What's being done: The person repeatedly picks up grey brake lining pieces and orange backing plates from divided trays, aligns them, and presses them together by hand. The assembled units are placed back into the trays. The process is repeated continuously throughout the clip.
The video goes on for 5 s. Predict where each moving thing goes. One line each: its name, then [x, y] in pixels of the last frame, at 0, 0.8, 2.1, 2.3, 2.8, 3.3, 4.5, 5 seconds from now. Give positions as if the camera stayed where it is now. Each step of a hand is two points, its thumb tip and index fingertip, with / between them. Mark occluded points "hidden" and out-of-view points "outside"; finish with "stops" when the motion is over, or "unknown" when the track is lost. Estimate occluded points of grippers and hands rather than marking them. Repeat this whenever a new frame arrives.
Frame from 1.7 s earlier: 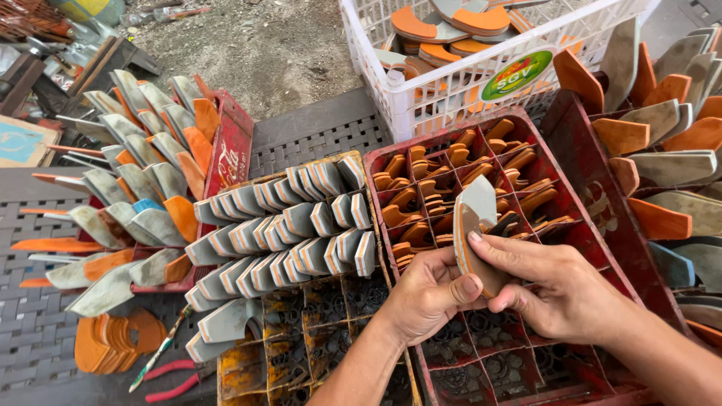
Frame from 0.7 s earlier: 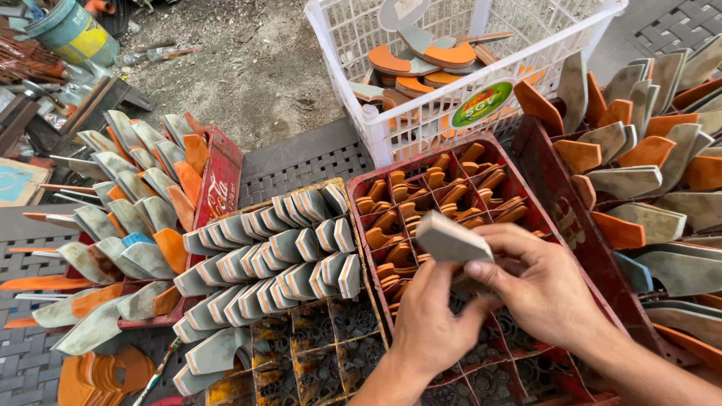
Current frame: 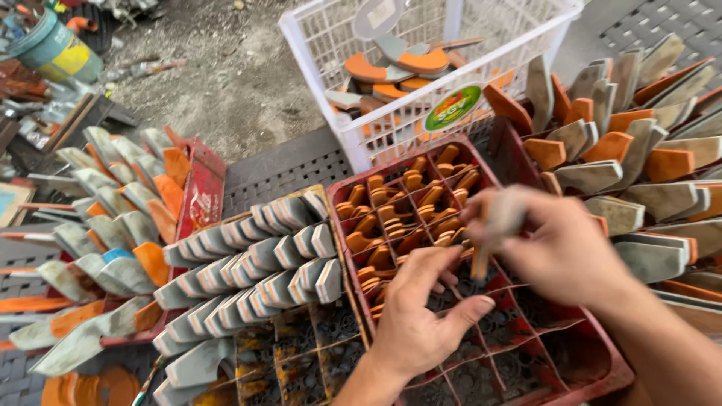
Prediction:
grey layered blade stack with brown handle plate: [496, 226] [612, 182] [575, 197] [569, 199] [566, 198] [554, 201] [562, 202] [548, 208]
left hand: [485, 307]/[456, 259] [481, 232]/[495, 222] [475, 245]/[478, 237] [469, 245]/[472, 219] [481, 242]/[471, 223] [496, 234]/[508, 197] [463, 231]/[492, 235] [482, 238]/[516, 207]
right hand: [476, 233]/[478, 224] [559, 173]/[567, 153] [535, 197]/[544, 166] [533, 198]/[540, 167] [535, 198]/[541, 166] [531, 198]/[537, 168] [533, 201]/[541, 168] [526, 203]/[532, 174]

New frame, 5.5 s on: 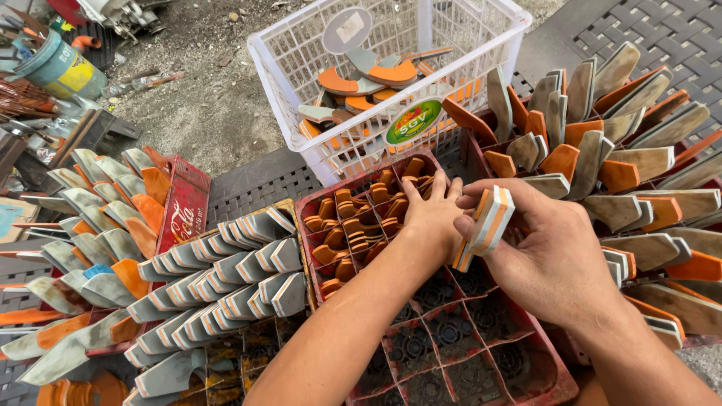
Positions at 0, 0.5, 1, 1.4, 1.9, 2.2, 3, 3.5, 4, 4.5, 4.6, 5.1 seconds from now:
grey layered blade stack with brown handle plate: [483, 226] [516, 196] [471, 237] [463, 220] [406, 214] [411, 219] [387, 240] [392, 244] [396, 244] [400, 244] [401, 244] [387, 241]
curved orange backing plate: hidden [434, 229] [405, 253] [369, 241] [397, 259] [411, 269] [408, 263] [413, 271] [414, 275] [416, 277] [419, 279] [409, 273]
left hand: [465, 245]/[480, 202] [405, 213]/[395, 208] [394, 299]/[385, 260] [360, 242]/[369, 242] [381, 262]/[390, 260] [386, 273]/[398, 266] [388, 263]/[400, 243] [396, 268]/[404, 252] [398, 271]/[404, 259] [403, 271]/[404, 259] [405, 269]/[408, 257] [392, 262]/[408, 251]
right hand: [461, 219]/[469, 191] [459, 234]/[473, 218] [407, 254]/[411, 265] [445, 241]/[438, 222] [413, 259]/[418, 231] [425, 267]/[411, 233] [406, 266]/[411, 230] [413, 275]/[417, 239] [415, 274]/[417, 240] [417, 271]/[417, 243] [419, 271]/[418, 243] [403, 338]/[396, 223]

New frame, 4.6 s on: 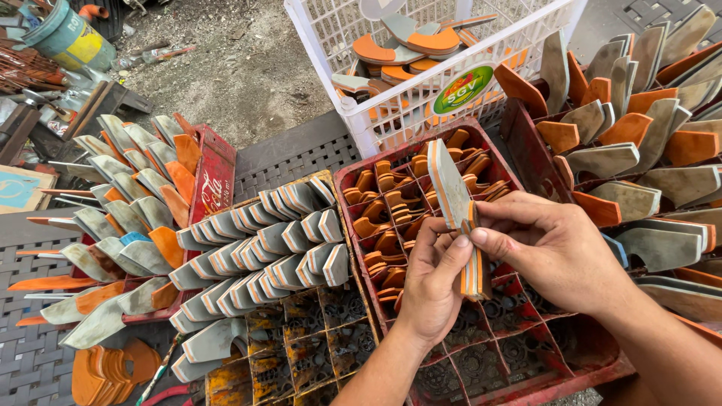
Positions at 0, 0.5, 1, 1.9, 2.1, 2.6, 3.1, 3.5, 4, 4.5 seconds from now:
grey layered blade stack with brown handle plate: [458, 212] [446, 208] [445, 209] [473, 213] [476, 210] [480, 200] [492, 191] [488, 186] [488, 183] [488, 192]
curved orange backing plate: [477, 248] [469, 241] [468, 244] [484, 226] [484, 220] [498, 213] hidden hidden hidden [498, 210]
left hand: [464, 237]/[465, 225] [451, 230]/[463, 220] [451, 233]/[458, 221] [488, 262]/[472, 210] [486, 263]/[470, 207] [497, 266]/[480, 263] [503, 281]/[470, 222] [493, 271]/[478, 220] [493, 269]/[471, 211] [489, 259]/[464, 275]
right hand: [480, 239]/[474, 212] [466, 307]/[455, 189] [467, 306]/[456, 196] [484, 231]/[472, 211] [484, 232]/[478, 214] [495, 223]/[482, 210] [494, 205]/[511, 206] [499, 210]/[517, 201] [495, 208]/[528, 208] [505, 200]/[480, 185]

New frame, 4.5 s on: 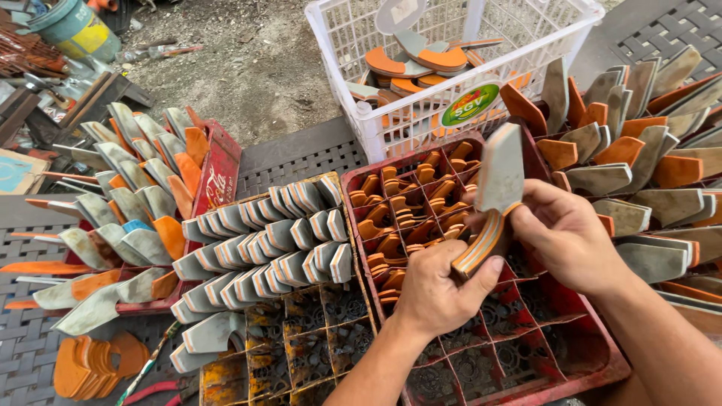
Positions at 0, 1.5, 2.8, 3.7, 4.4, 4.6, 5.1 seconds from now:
grey layered blade stack with brown handle plate: [494, 201] [512, 215] [389, 88] stops
curved orange backing plate: [507, 217] [505, 258] hidden hidden hidden hidden hidden
left hand: [497, 262]/[470, 277] [516, 288]/[501, 292] [441, 242]/[411, 265] [429, 231]/[427, 229] [310, 329]/[298, 329] [295, 348]/[284, 344] [310, 376]/[303, 364]
right hand: [513, 207]/[489, 193] [553, 179]/[511, 203] [498, 152]/[512, 172] [472, 232]/[475, 224] [474, 231]/[468, 221] stops

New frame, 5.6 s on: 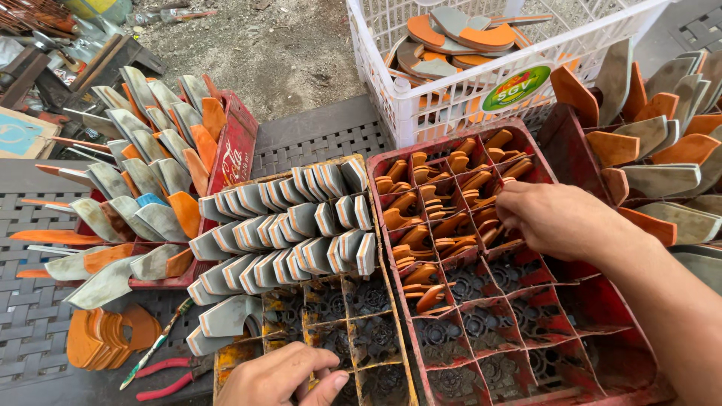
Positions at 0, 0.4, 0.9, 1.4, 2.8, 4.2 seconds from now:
left hand: [341, 379]/[331, 361] [374, 380]/[359, 369] [379, 372]/[368, 356] [485, 227]/[482, 225] [511, 211]/[493, 207] [500, 221]/[493, 217]
right hand: [520, 226]/[512, 218] [516, 227]/[506, 220] [529, 236]/[493, 230] [523, 234]/[516, 226] [545, 244]/[524, 241] [514, 228]/[502, 214]

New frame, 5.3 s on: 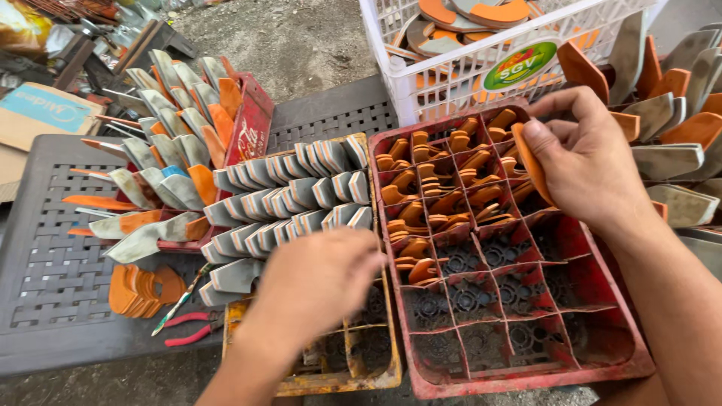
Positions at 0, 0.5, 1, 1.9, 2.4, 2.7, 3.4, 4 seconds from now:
curved orange backing plate: [531, 162] [477, 166] [490, 206] [424, 265] [414, 298] [421, 297] [411, 269] [412, 269]
grey layered blade stack with orange stripe: [236, 274] [236, 274] [219, 304] [405, 279] [466, 257] [477, 255] [453, 235] [447, 238]
left hand: [379, 263]/[368, 258] [226, 304]/[208, 262] [227, 330]/[198, 284] [332, 300]/[343, 246] [405, 300]/[407, 268] [408, 320]/[409, 288] [415, 291]/[403, 263] [416, 287]/[406, 264]
right hand: [527, 126]/[532, 118] [478, 181]/[481, 154] [500, 180]/[481, 176] [404, 299]/[403, 279] [455, 272]/[424, 294] [463, 290]/[437, 298] [427, 267]/[426, 234] [422, 269]/[422, 247]

